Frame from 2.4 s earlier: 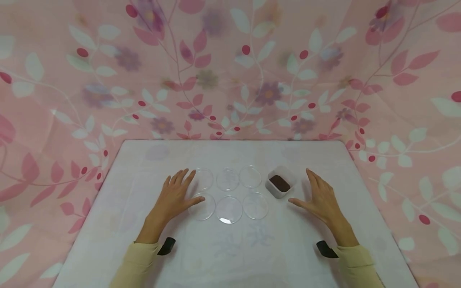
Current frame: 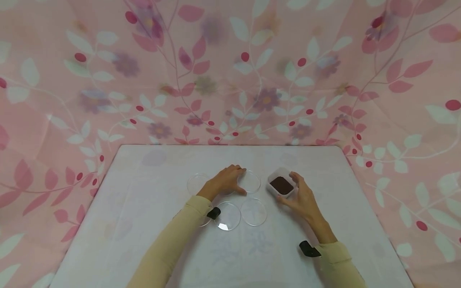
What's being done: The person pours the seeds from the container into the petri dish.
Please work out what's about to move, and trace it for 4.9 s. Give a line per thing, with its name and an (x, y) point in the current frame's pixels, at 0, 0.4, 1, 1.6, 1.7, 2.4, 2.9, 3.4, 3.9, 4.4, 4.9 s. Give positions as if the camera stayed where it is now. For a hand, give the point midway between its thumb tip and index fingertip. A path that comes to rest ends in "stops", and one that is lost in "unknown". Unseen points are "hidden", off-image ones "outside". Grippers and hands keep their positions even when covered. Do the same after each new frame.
clear square plastic seed container: (281, 185) (281, 175) (276, 170) (273, 168) (272, 168) (266, 171) (262, 171) stops
right hand: (284, 186) (284, 177) (278, 171) (271, 171) (271, 171) (264, 172) stops

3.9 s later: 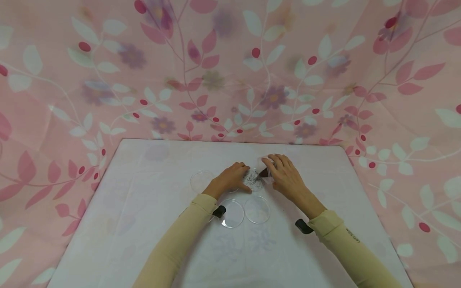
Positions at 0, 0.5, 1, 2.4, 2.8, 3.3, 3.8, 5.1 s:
clear square plastic seed container: (267, 170) (267, 169) (267, 169) (278, 170) (288, 173) (300, 177) (301, 182) (300, 183)
right hand: (267, 171) (268, 170) (268, 168) (280, 171) (290, 175) (302, 179) (304, 184) (301, 183)

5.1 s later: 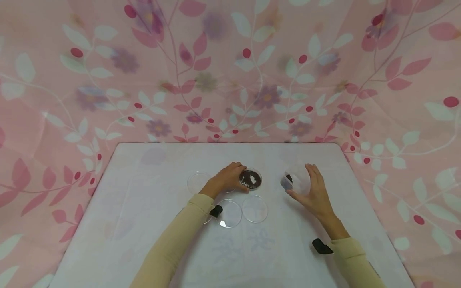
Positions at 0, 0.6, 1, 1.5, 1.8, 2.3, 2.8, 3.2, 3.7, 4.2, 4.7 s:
clear round petri dish lid: (254, 209) (254, 209) (254, 209) (254, 209) (254, 209) (258, 200) (267, 181) (267, 180) (265, 179) (262, 177) (254, 176)
right hand: (296, 180) (260, 197) (251, 206) (249, 212) (249, 211) (255, 202) (265, 179) (268, 178) (266, 177) (261, 175) (253, 174)

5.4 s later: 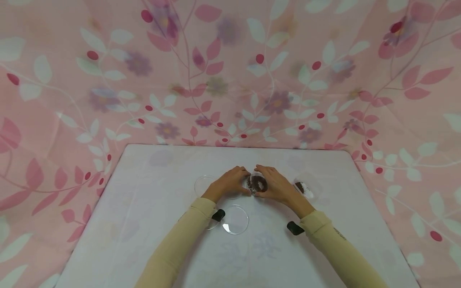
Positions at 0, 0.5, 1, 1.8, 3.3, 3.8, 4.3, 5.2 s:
left hand: (249, 186) (249, 186) (247, 187) (247, 187) (227, 189) stops
right hand: (254, 182) (252, 184) (251, 185) (251, 187) (252, 188) (261, 181) (305, 183) (312, 194)

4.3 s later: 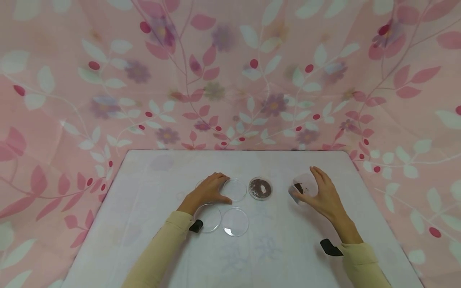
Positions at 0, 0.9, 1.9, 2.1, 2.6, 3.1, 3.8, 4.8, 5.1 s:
clear square plastic seed container: (303, 188) (303, 189) (304, 189) (305, 189) (301, 183) (285, 174) (266, 175) (253, 177) (250, 178)
right hand: (303, 183) (311, 194) (310, 194) (310, 194) (304, 187) (287, 177) (266, 175) (253, 178) (250, 179)

